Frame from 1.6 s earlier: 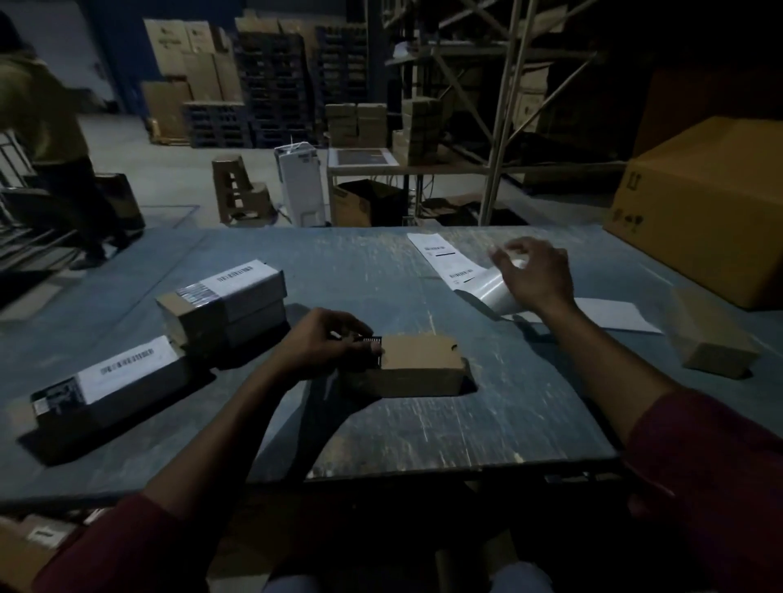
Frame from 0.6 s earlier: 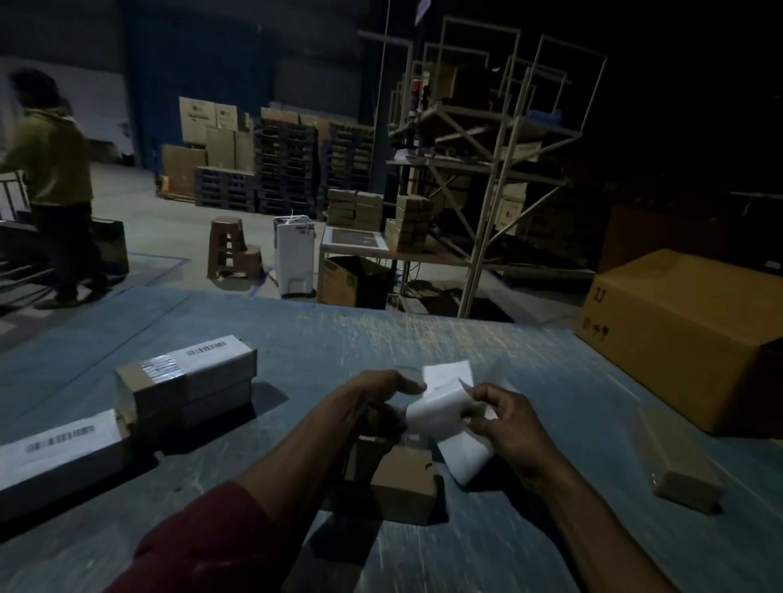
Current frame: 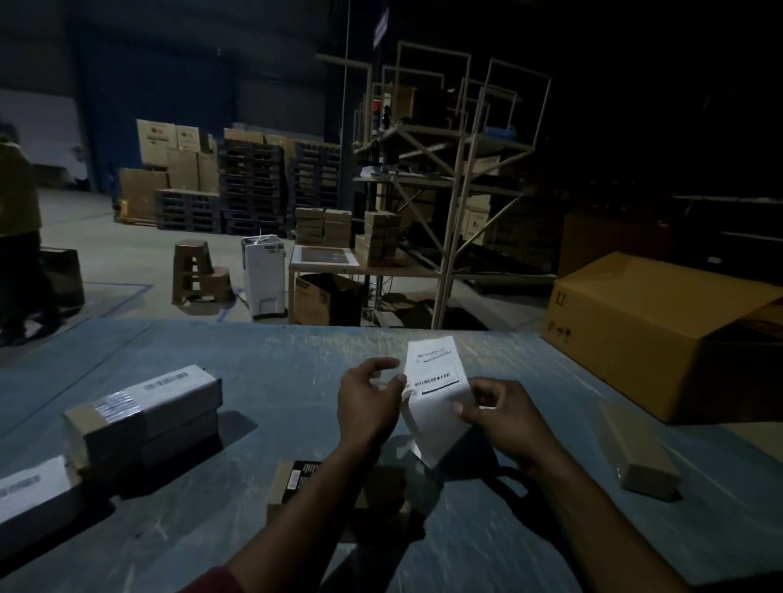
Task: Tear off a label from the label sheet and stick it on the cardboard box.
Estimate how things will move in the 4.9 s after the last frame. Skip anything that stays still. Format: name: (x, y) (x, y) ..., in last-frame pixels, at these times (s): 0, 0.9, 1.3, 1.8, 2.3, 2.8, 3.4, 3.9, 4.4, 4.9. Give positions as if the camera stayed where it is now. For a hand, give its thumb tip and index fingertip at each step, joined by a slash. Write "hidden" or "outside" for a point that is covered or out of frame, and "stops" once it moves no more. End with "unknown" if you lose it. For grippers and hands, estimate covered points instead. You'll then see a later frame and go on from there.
white label backing strip: (438, 422) (470, 457) (472, 470) (486, 484) (504, 482) (516, 456) (505, 497) stops
white barcode shipping label: (437, 379) (458, 400) (459, 407) (458, 413) (437, 418) (385, 398) (402, 380) (438, 461) (402, 471) (392, 450)
white barcode shipping label: (432, 351) (476, 387) (480, 396) (484, 396) (471, 388) (440, 400) (403, 415) stops
left hand: (400, 373)/(397, 360) (451, 401)/(450, 391) (457, 410)/(453, 409) (447, 420)/(447, 416) (430, 398)/(432, 406) (352, 366)/(355, 377) (381, 356)/(386, 357) (393, 387)/(405, 380) (356, 399)/(362, 361) (329, 388)/(334, 389)
right hand: (458, 412)/(449, 393) (463, 419)/(447, 408) (456, 424)/(459, 432) (459, 434)/(456, 426) (476, 438)/(485, 444) (516, 445)/(534, 452) (495, 371)/(495, 373) (420, 423)/(392, 429) (418, 427)/(404, 385) (422, 415)/(421, 375)

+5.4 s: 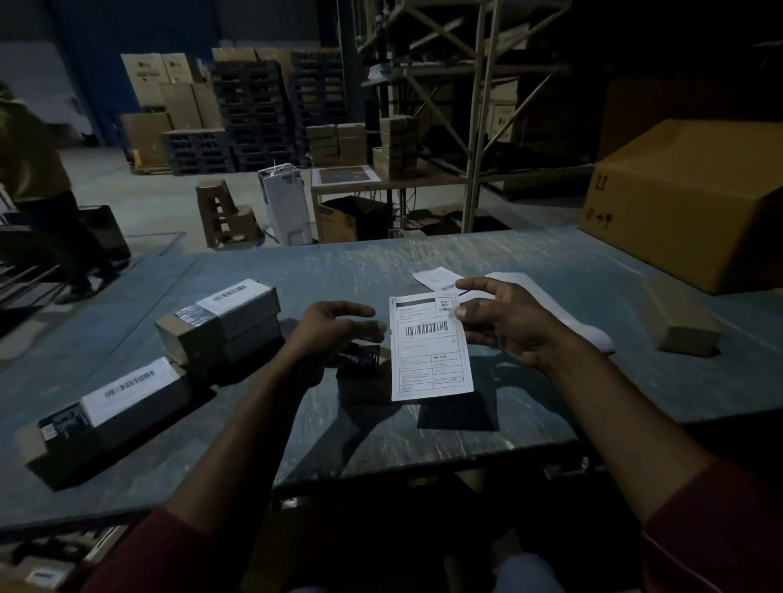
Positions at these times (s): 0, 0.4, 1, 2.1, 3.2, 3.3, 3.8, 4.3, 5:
white barcode shipping label: (429, 346) (422, 349) (417, 363) (416, 364) (416, 367) (416, 368) (424, 334) (427, 341) (422, 359)
small brown cardboard box: (379, 374) (379, 374) (379, 374) (379, 374) (398, 370) (398, 371) (408, 326) (409, 329) (406, 347)
left hand: (385, 326)/(377, 314) (388, 341)/(379, 324) (377, 344)/(373, 335) (377, 339)/(375, 344) (379, 325)/(370, 339) (372, 338)/(363, 359) (376, 318)/(362, 303) (411, 322)/(382, 291) (409, 327)/(382, 292)
right hand: (455, 314)/(454, 289) (450, 321)/(450, 295) (448, 345)/(464, 312) (442, 347)/(458, 327) (439, 339)/(447, 339) (451, 344)/(449, 346) (472, 299)/(441, 299) (452, 336)/(442, 295) (437, 327)/(428, 289)

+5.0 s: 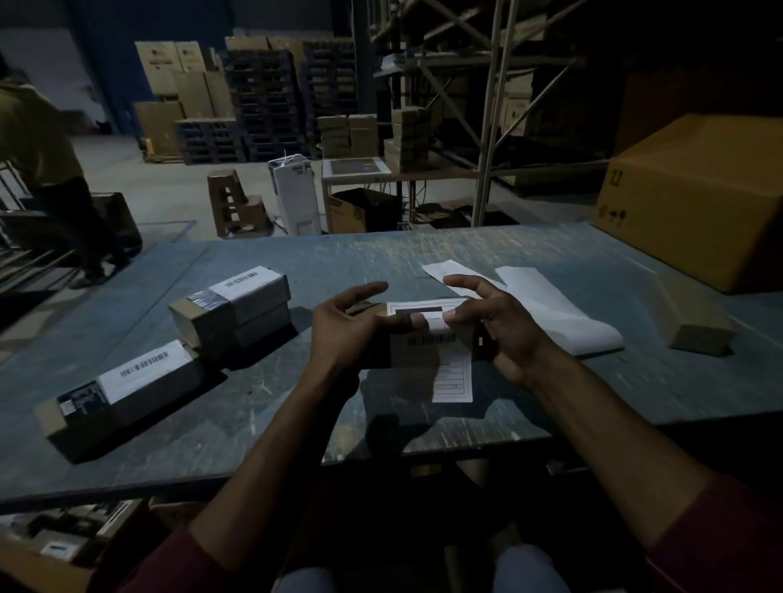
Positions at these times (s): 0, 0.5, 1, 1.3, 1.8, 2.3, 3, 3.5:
white barcode shipping label: (431, 348) (435, 365) (452, 363) (445, 339) (452, 336) (453, 335) (448, 351) (440, 359)
small brown cardboard box: (416, 336) (416, 356) (429, 346) (421, 338) (436, 345) (440, 342) (438, 356) (427, 365)
left hand: (418, 317)/(392, 282) (414, 322)/(391, 308) (408, 320)/(401, 307) (395, 301)/(388, 301) (406, 369)/(421, 312) (409, 363)/(424, 307) (435, 375)/(414, 291) (425, 386)/(414, 319)
right hand: (447, 317)/(438, 280) (437, 313)/(440, 303) (445, 299)/(450, 320) (444, 316)/(440, 314) (451, 314)/(446, 323) (460, 332)/(449, 329) (466, 377)/(450, 327) (471, 408)/(442, 338)

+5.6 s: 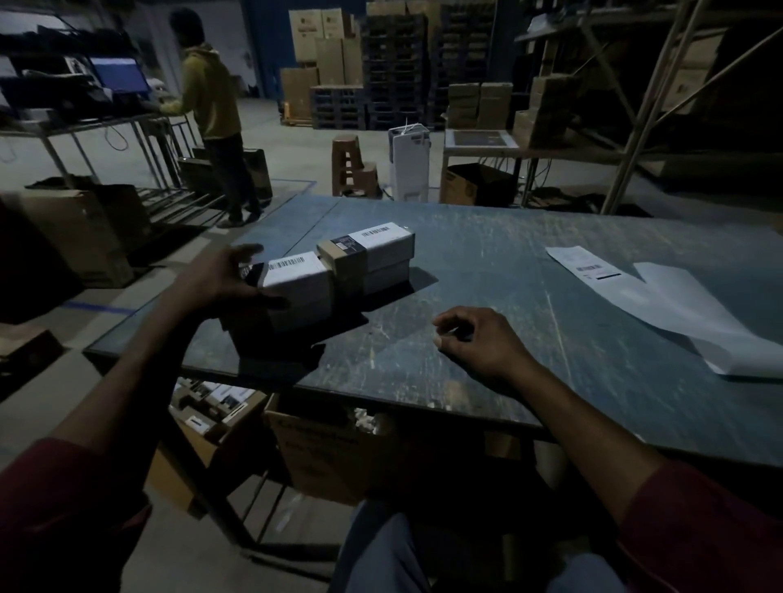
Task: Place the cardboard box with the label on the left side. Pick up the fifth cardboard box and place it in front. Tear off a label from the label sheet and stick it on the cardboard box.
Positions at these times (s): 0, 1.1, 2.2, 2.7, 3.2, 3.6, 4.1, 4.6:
white label backing strip: (685, 315) (685, 315) (685, 315) (719, 324) (733, 343) (743, 340) (747, 351) (686, 360)
white barcode shipping label: (294, 279) hidden (271, 280) stops
small brown cardboard box: hidden outside (579, 333) (544, 350) (549, 354) stops
white barcode shipping label: (585, 264) (585, 264) (585, 264) (585, 264) (568, 311) (573, 324) (571, 318) (554, 264)
left hand: (291, 298)/(261, 249) (658, 377)/(617, 370) (537, 351)/(554, 282) (500, 343)/(532, 304) (577, 297)/(566, 276) (568, 308)/(563, 291) (572, 305)/(557, 285) (626, 280)/(608, 267)
right hand: (436, 339)/(435, 327) outside (618, 318)/(599, 339) (604, 310)/(617, 296) (632, 344)/(645, 357) (600, 325)/(609, 297) (611, 323)/(617, 311) (630, 293)/(629, 295)

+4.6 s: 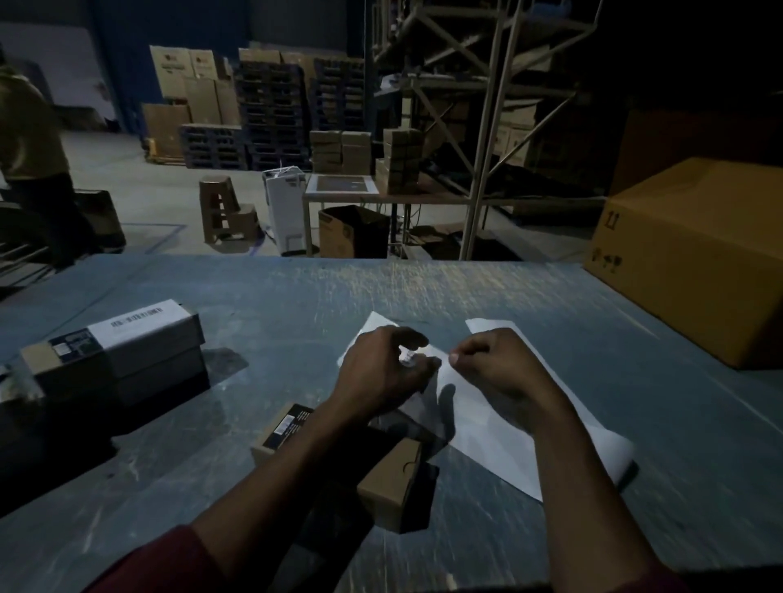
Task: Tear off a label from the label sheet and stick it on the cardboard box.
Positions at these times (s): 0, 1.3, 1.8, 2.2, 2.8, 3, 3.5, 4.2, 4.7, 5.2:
white label backing strip: (504, 440) (486, 416) (490, 423) (486, 416) (474, 413) (472, 414) (466, 417) (466, 414) (464, 422) (466, 431)
white barcode shipping label: (377, 333) (416, 326) (424, 324) (439, 329) (426, 335) (426, 336) (425, 332) (429, 318) (406, 299) (408, 306)
left hand: (436, 355)/(422, 337) (409, 328)/(398, 297) (444, 330)/(430, 308) (445, 329)/(434, 306) (423, 328)/(425, 316) (423, 332)/(426, 316) (406, 328)/(409, 319) (427, 334)/(423, 322) (440, 330)/(431, 309) (439, 334)/(431, 305)
right hand: (451, 362)/(449, 365) (455, 320)/(464, 292) (442, 329)/(461, 290) (447, 327)/(463, 286) (439, 342)/(458, 290) (439, 342)/(458, 291) (435, 343)/(453, 294) (434, 343)/(453, 295) (425, 345)/(456, 288) (426, 349)/(455, 292)

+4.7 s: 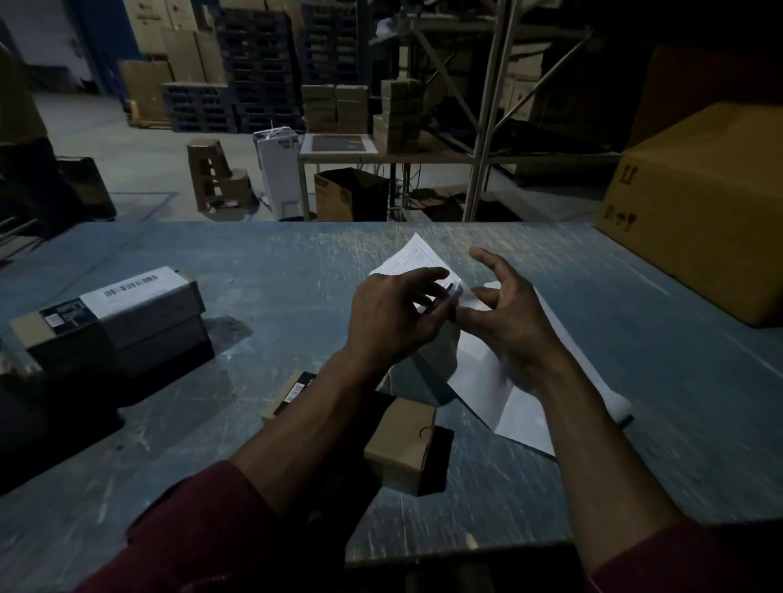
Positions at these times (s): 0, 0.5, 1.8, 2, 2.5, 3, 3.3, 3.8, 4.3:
white label backing strip: (502, 391) (506, 403) (551, 338) (564, 353) (569, 402) stops
small brown cardboard box: (367, 434) (367, 434) (367, 434) (367, 434) (367, 434) (367, 434) (367, 434) (351, 435) (284, 500)
white barcode shipping label: (417, 262) (420, 269) (423, 294) (399, 283) (392, 264) (412, 318) (401, 321) (449, 314) (350, 339)
left hand: (455, 293)/(444, 271) (454, 298)/(444, 267) (379, 279)/(358, 249) (340, 272)/(317, 243) (359, 240)/(336, 187) (353, 246)/(342, 150) (343, 266)/(341, 202) (334, 432)/(346, 362) (318, 308)/(322, 335)
right hand: (439, 309)/(470, 248) (440, 314)/(469, 253) (539, 335)/(535, 300) (552, 345)/(550, 321) (497, 304)/(509, 258) (448, 318)/(447, 267) (439, 329)/(440, 301) (462, 320)/(462, 303) (390, 394)/(374, 366)

